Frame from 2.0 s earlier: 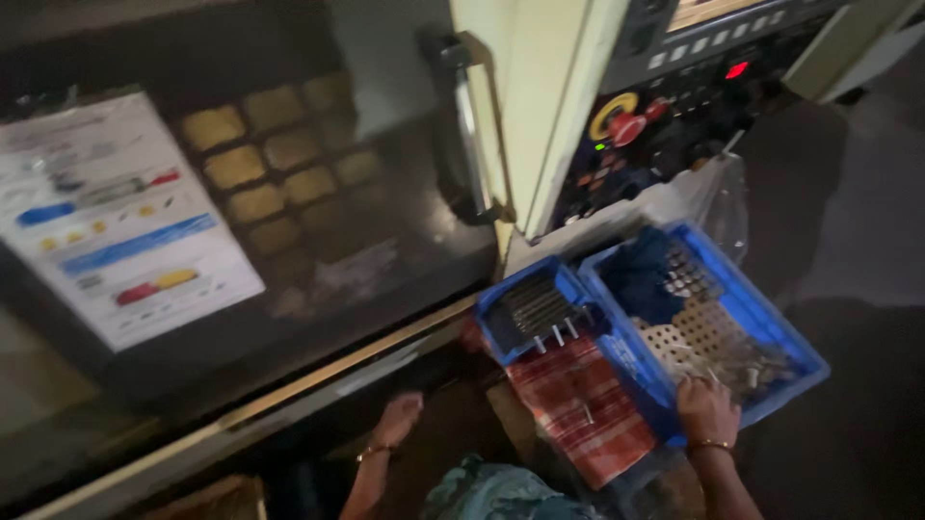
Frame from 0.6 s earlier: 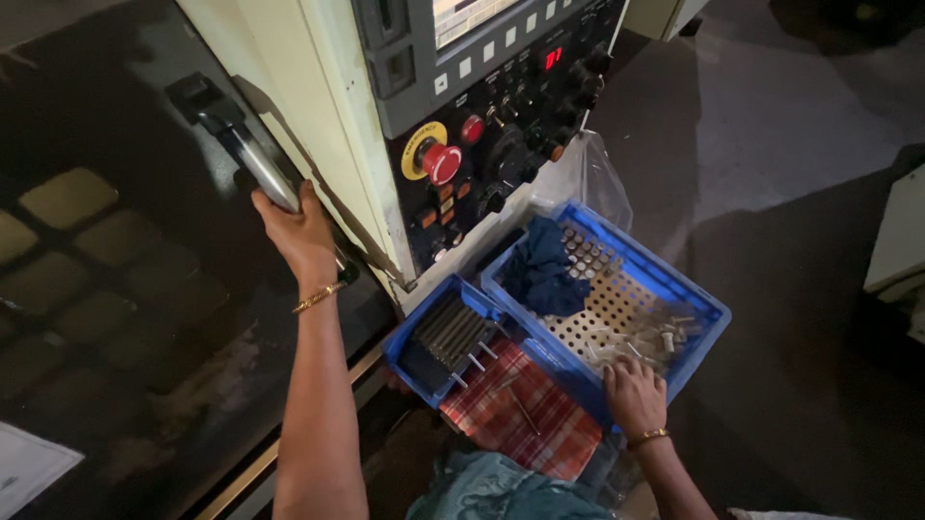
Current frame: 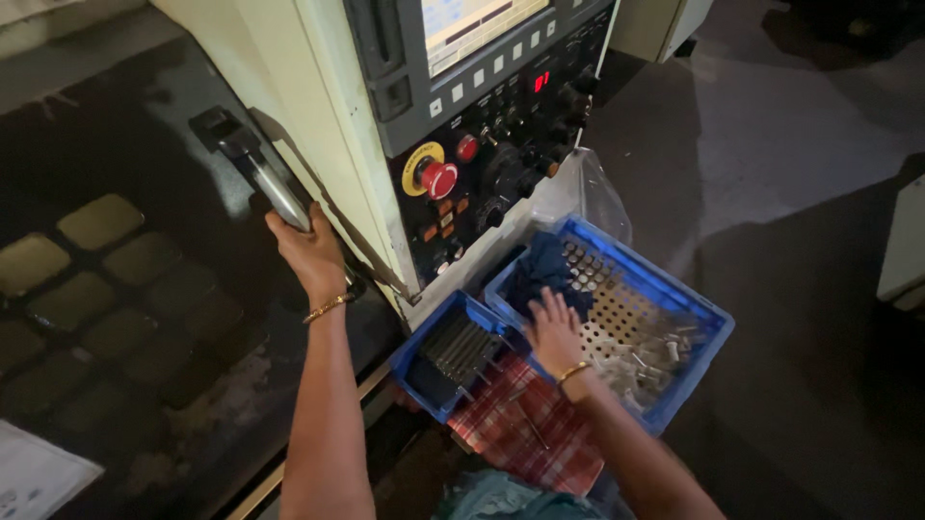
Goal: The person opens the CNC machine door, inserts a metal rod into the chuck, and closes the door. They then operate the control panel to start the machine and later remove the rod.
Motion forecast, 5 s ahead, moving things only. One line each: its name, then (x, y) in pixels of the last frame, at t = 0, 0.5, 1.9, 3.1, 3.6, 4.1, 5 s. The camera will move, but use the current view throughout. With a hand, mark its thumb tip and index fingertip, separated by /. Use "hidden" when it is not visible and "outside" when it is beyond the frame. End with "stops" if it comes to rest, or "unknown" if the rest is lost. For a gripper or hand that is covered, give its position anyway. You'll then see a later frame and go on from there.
sliding CNC door with window and handle: (130, 311) (125, 312) (129, 320) (2, 459) outside outside outside
left hand: (317, 206)/(291, 207) (313, 210)/(290, 211) (316, 213)/(291, 213) (73, 407)/(32, 416) outside outside (115, 375)/(115, 375)
right hand: (525, 327)/(532, 300) (519, 335)/(531, 300) (519, 336)/(537, 294) (502, 298)/(512, 262) (472, 300)/(453, 273) (472, 288)/(460, 269) (508, 241)/(502, 236)

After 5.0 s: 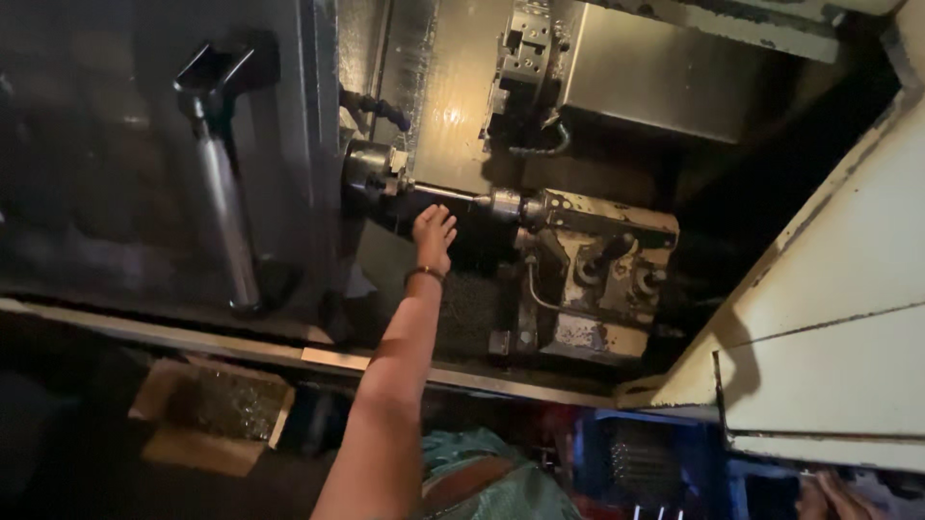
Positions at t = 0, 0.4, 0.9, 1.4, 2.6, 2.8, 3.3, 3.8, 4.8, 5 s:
metal rod with cross clamp: hidden hidden hidden outside (577, 467) (552, 403) (465, 226) (443, 203) (446, 194) (446, 195)
shiny machined metal rod: (445, 192) (445, 191) (446, 245) (586, 468) outside stops
left hand: (444, 200)/(439, 195) (435, 175)/(430, 171) (450, 239)/(441, 224) (557, 472)/(558, 464) (561, 485)/(571, 482) (546, 432)/(554, 430) (492, 237)/(486, 237) (471, 198)/(462, 204) (468, 185)/(462, 190) (463, 186)/(464, 189)
right hand: (819, 451)/(819, 441) (819, 477)/(813, 478) (774, 496)/(793, 481) outside (582, 472)/(603, 447) (550, 414)/(566, 381) (554, 403)/(559, 376) (558, 418)/(556, 395) (567, 434)/(570, 410) (606, 436)/(607, 417)

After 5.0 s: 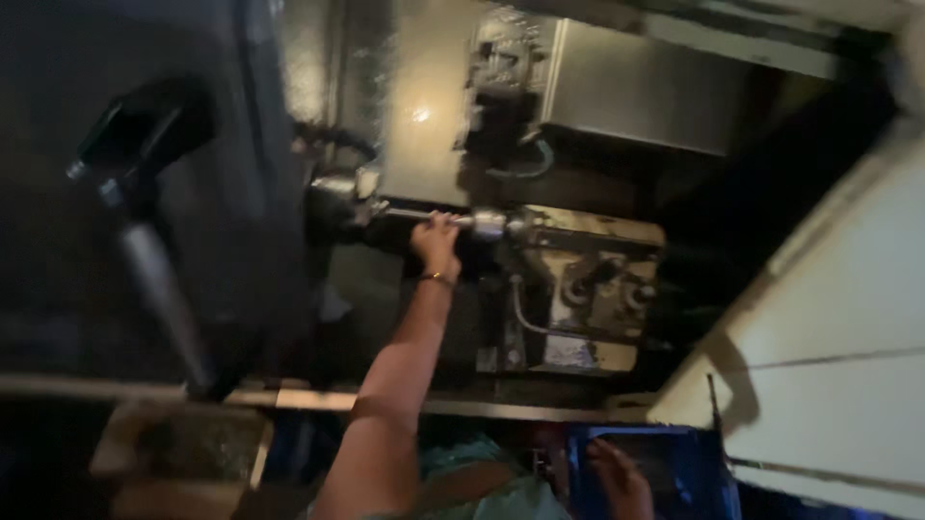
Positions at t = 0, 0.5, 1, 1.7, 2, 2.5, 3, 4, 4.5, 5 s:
sliding CNC door with window and handle: (116, 202) (116, 202) (116, 202) (116, 202) (116, 202) (116, 202) (116, 202) (127, 201) (284, 229) (453, 257)
metal rod with cross clamp: (419, 215) (398, 212) (408, 217) (407, 215) (405, 215) (405, 215) (422, 216) (422, 216) hidden hidden
left hand: (436, 202)/(437, 205) (426, 198)/(433, 206) (435, 202)/(439, 206) (423, 205)/(432, 205) (423, 204)/(431, 205) (425, 205)/(431, 205) (289, 241)/(298, 242) (247, 240)/(208, 249) (464, 321)/(430, 290) (614, 356)/(589, 330)
right hand: (599, 448)/(598, 428) outside (779, 515)/(799, 501) (797, 511)/(800, 513) (801, 518)/(797, 512) (798, 517)/(795, 514) (786, 503)/(786, 495) (803, 513)/(803, 486) outside/(803, 493) outside/(810, 504)

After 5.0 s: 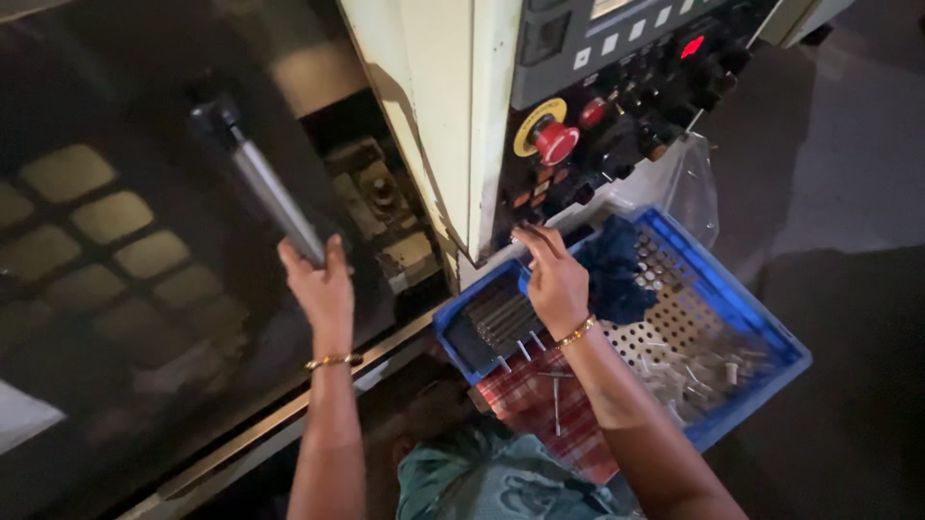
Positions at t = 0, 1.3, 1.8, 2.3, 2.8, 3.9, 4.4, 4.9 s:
sliding CNC door with window and handle: (130, 260) (280, 246) (317, 273) stops
shiny machined metal rod: (556, 404) (554, 409) (543, 402) (541, 403) (540, 393) (541, 395) (649, 347) (557, 380)
left hand: (336, 239)/(307, 235) (407, 194)/(370, 182) (392, 195)/(346, 180) (390, 204)/(347, 189) (413, 275)/(376, 256) (521, 414)/(517, 417) (459, 384)/(459, 378) (545, 392)/(534, 381)
right hand: (543, 264)/(515, 230) (567, 387)/(553, 374) (538, 401)/(546, 368) (534, 398)/(536, 388) (549, 410)/(543, 377) (564, 380)/(574, 365) (678, 345)/(698, 335) (579, 371)/(587, 357)

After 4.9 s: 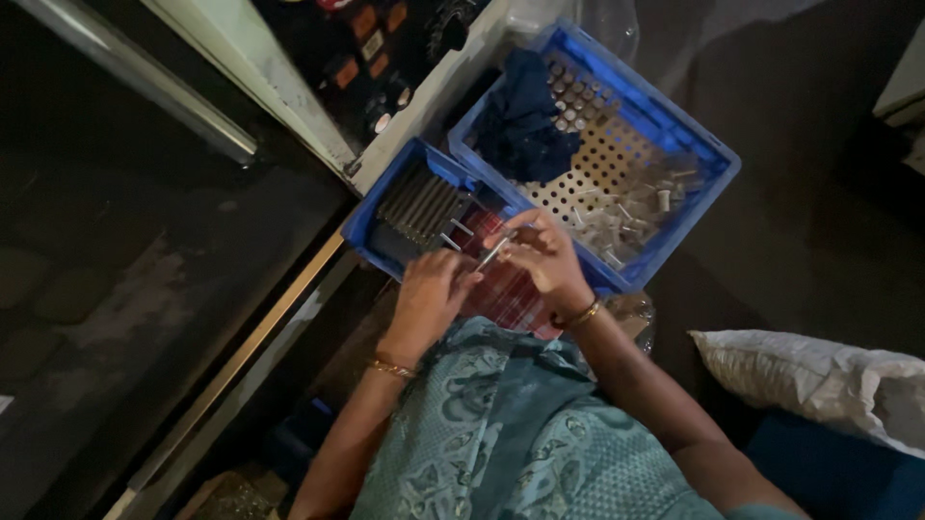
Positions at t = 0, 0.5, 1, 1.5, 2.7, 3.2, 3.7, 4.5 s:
shiny machined metal rod: (494, 251) (487, 257) (545, 219) (538, 200) (467, 273) (450, 301) (452, 304) (444, 296)
small metal tool with silver pin: (433, 263) (433, 263) (433, 263) (431, 254) (431, 284) (443, 300) (445, 303) (441, 292)
left hand: (476, 277)/(464, 267) (460, 290)/(450, 296) (411, 297)/(405, 292) (440, 269)/(445, 261) (414, 262)/(433, 286) (428, 266)/(440, 293) (435, 262)/(448, 290) (435, 250)/(444, 275)
right hand: (507, 244)/(512, 227) (505, 242)/(510, 225) (574, 204)/(586, 187) (572, 214)/(574, 216) (473, 286)/(460, 283) (455, 309)/(458, 301) (456, 315)/(463, 309) (451, 308)/(457, 300)

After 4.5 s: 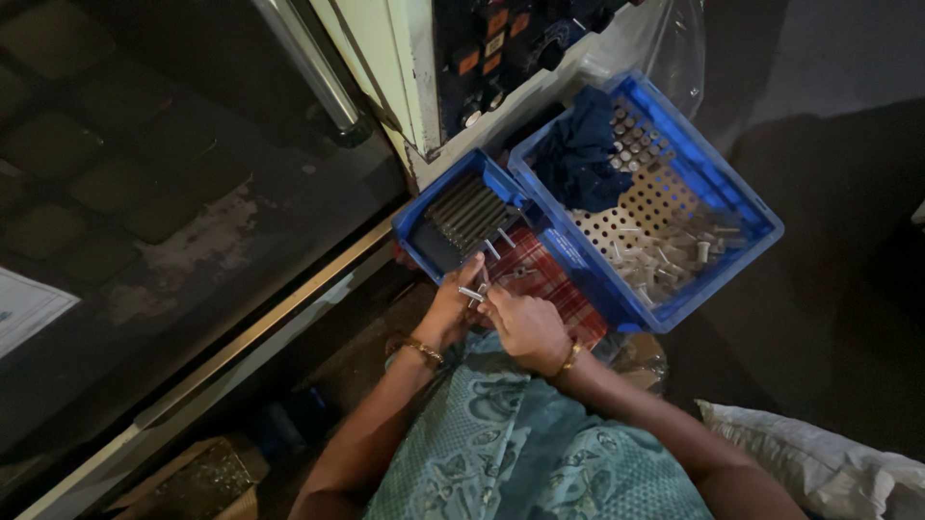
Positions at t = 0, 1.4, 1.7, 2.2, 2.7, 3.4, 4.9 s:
shiny machined metal rod: (480, 298) (505, 308) (507, 270) (483, 283) (485, 280) (487, 295) (524, 271)
small metal tool with silver pin: (476, 295) (472, 283) (443, 277) (475, 281) (480, 278) (483, 289) (463, 256)
left hand: (477, 255)/(481, 280) (472, 245)/(476, 264) (439, 238)/(439, 265) (474, 245)/(476, 276) (478, 243)/(483, 274) (492, 255)/(492, 280) (460, 261)/(463, 251)
right hand: (485, 310)/(491, 305) (478, 304)/(491, 311) (504, 285)/(510, 265) (490, 291)/(491, 279) (492, 289)/(494, 277) (496, 300)/(491, 316) (529, 299)/(521, 276)

